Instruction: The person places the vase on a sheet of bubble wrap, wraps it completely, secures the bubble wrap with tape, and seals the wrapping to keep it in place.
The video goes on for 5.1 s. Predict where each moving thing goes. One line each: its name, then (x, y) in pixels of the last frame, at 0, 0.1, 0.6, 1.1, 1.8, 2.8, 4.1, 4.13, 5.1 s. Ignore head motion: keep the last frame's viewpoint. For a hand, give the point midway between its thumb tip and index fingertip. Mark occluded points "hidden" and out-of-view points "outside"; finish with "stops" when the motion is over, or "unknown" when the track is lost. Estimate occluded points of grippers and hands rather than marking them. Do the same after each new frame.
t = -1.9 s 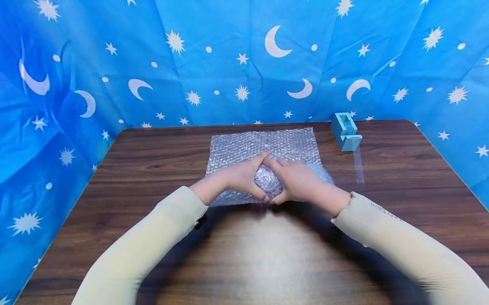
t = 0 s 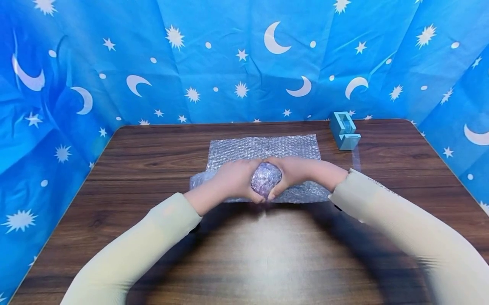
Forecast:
left hand: (253, 180) (254, 179) (255, 176) (254, 176) (255, 179) (264, 175) (257, 181) stops
right hand: (255, 178) (256, 177) (259, 160) (256, 184) (254, 179) (257, 178) stops

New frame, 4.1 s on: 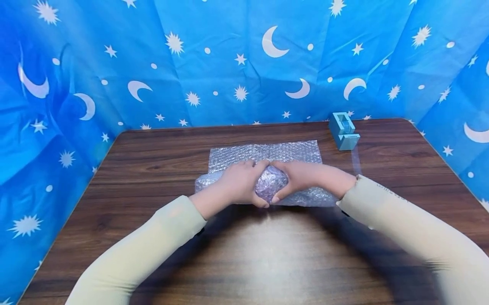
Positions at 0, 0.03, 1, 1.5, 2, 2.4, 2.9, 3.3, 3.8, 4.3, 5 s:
vase wrapped in bubble wrap: (270, 180) (270, 180) (268, 178) (269, 177) (266, 177) (263, 174) stops
left hand: (258, 182) (258, 182) (256, 179) (254, 176) (255, 173) (252, 166) (250, 160) (254, 165) (254, 174) stops
right hand: (260, 179) (260, 179) (261, 181) (260, 180) (253, 180) (251, 175) (251, 170) stops

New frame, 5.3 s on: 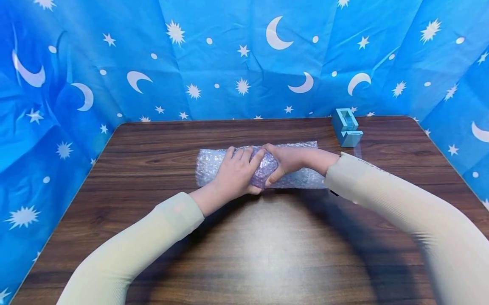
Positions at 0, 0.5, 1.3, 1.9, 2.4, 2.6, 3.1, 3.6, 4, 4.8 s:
vase wrapped in bubble wrap: (263, 167) (263, 172) (265, 178) (266, 174) (266, 172) (266, 171) (267, 171) (267, 169) stops
left hand: (253, 170) (253, 174) (253, 179) (253, 173) (253, 171) (253, 170) (253, 167) (253, 165) (254, 163) (255, 161)
right hand: (252, 165) (253, 170) (253, 177) (255, 165) (256, 162) (258, 165) (260, 173) (259, 173) (258, 170) (256, 169)

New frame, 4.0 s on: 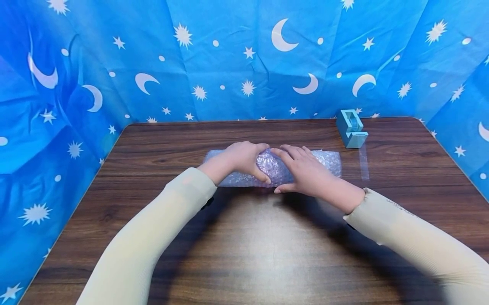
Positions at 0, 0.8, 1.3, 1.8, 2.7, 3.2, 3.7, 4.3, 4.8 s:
vase wrapped in bubble wrap: (271, 168) (271, 166) (270, 164) (268, 164) (265, 163) (265, 162) (266, 160) stops
left hand: (259, 163) (260, 162) (260, 160) (258, 160) (255, 155) (253, 154) (253, 158) stops
right hand: (263, 170) (261, 169) (262, 166) (260, 165) (258, 163) (258, 161) (258, 159) stops

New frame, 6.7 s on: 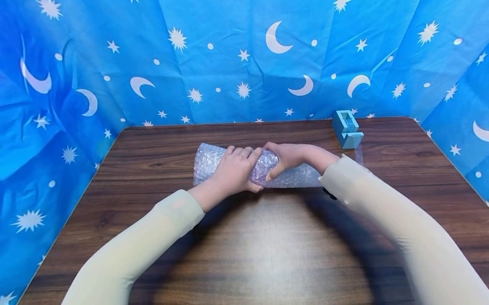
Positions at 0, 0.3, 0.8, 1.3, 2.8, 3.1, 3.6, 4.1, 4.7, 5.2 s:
left hand: (250, 168) (251, 170) (250, 174) (250, 175) (253, 167) (252, 165) (250, 161) (249, 158) stops

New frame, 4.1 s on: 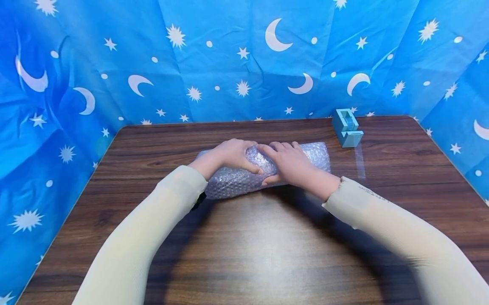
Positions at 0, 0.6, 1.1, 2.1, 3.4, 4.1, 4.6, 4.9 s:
vase wrapped in bubble wrap: (261, 166) (260, 165) (260, 165) (260, 159) (259, 156) (261, 163) (262, 172) (262, 176)
left hand: (249, 157) (248, 156) (250, 154) (246, 155) (244, 154) (246, 162) (248, 169) (247, 172)
right hand: (248, 164) (249, 163) (250, 162) (249, 156) (249, 150) (250, 157) (251, 164) (251, 166)

